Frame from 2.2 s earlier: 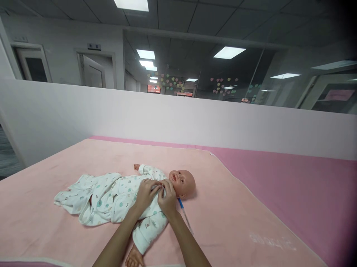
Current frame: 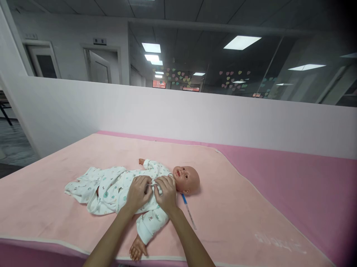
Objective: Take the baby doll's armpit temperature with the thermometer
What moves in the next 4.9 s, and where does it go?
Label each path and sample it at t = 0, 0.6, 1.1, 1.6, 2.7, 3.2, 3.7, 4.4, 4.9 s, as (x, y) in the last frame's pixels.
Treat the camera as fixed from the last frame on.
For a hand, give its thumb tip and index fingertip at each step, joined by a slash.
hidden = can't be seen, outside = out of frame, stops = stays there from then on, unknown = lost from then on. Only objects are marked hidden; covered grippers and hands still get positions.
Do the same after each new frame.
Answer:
left hand: (149, 185)/(152, 185) (150, 184)/(151, 183) (151, 184)/(153, 181) (147, 185)/(148, 182) (140, 187)/(140, 185) (138, 184)/(138, 180) (135, 171)/(139, 168) (154, 171)/(155, 178) (151, 173)/(153, 177)
right hand: (157, 185)/(154, 182) (155, 184)/(154, 184) (156, 183)/(155, 184) (158, 183)/(156, 185) (158, 182)/(157, 184) (159, 183)/(157, 185) (179, 185)/(177, 182) (199, 218)/(196, 221) (162, 175)/(159, 176)

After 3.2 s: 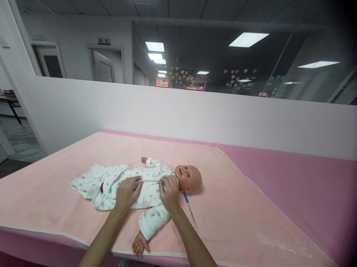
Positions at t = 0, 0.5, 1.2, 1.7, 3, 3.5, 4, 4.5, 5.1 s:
left hand: (141, 182)/(141, 178) (138, 169)/(142, 166) (157, 170)/(157, 176) (153, 171)/(155, 175) (156, 170)/(155, 168) (160, 177)/(156, 162) stops
right hand: (161, 182)/(160, 183) (182, 184)/(179, 181) (201, 218)/(198, 220) (165, 174)/(162, 175) (168, 176)/(164, 176) (171, 189)/(166, 187) (200, 168)/(195, 166) (199, 171)/(196, 169) (197, 173)/(190, 172)

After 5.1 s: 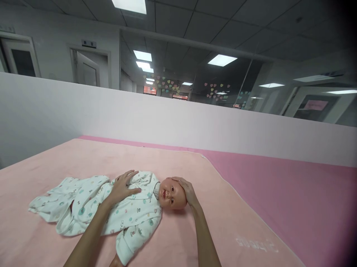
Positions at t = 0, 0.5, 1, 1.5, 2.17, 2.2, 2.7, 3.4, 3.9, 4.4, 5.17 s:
thermometer with blue end: hidden hidden hidden hidden hidden hidden hidden (145, 181) (141, 190) (157, 201) (175, 235)
right hand: (179, 180)/(173, 179) (179, 180)/(174, 175) (178, 180)/(175, 178) (178, 180)/(175, 175) (190, 175)/(183, 174) (190, 176)/(183, 174) (147, 190)/(143, 192) (155, 176)/(152, 177) (163, 183)/(163, 179) (176, 203)/(176, 199) (184, 241)/(178, 239)

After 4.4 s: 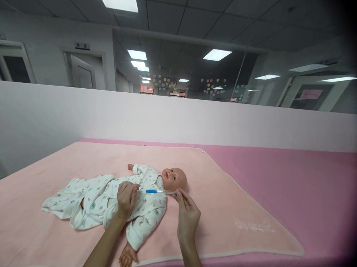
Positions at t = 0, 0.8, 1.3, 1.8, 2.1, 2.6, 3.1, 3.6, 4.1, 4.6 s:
thermometer with blue end: (161, 191) (178, 219) (178, 219) (177, 213) stops
left hand: (135, 189)/(139, 188) (140, 190)/(142, 190) (139, 189)/(142, 190) (140, 189)/(142, 190) (140, 189)/(142, 190) (140, 189)/(142, 190) (140, 189)/(142, 190) (151, 180)/(155, 179) (153, 186)/(158, 181) (152, 184)/(157, 176)
right hand: (179, 193)/(179, 190) (188, 227)/(183, 227) (190, 229)/(184, 225) unknown

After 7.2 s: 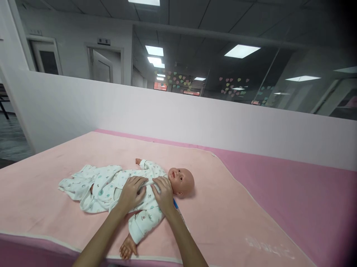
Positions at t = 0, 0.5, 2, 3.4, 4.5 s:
left hand: (144, 187)/(149, 182) (142, 186)/(148, 182) (143, 182)/(146, 184) (127, 190)/(132, 187) (130, 190)/(132, 187)
right hand: (153, 185)/(151, 181) (154, 183)/(153, 184) (155, 183)/(153, 185) (135, 186)/(133, 188) (139, 185)/(134, 187)

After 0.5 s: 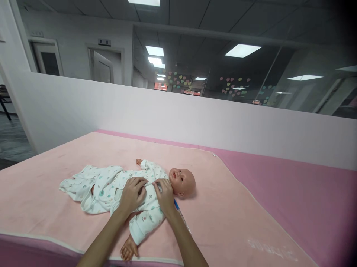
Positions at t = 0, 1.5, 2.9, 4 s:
left hand: (143, 187)/(149, 183) (144, 183)/(146, 185) (128, 190)/(133, 187) (131, 190)/(133, 188)
right hand: (155, 183)/(154, 184) (156, 183)/(154, 185) (136, 186)/(134, 188) (139, 185)/(135, 188)

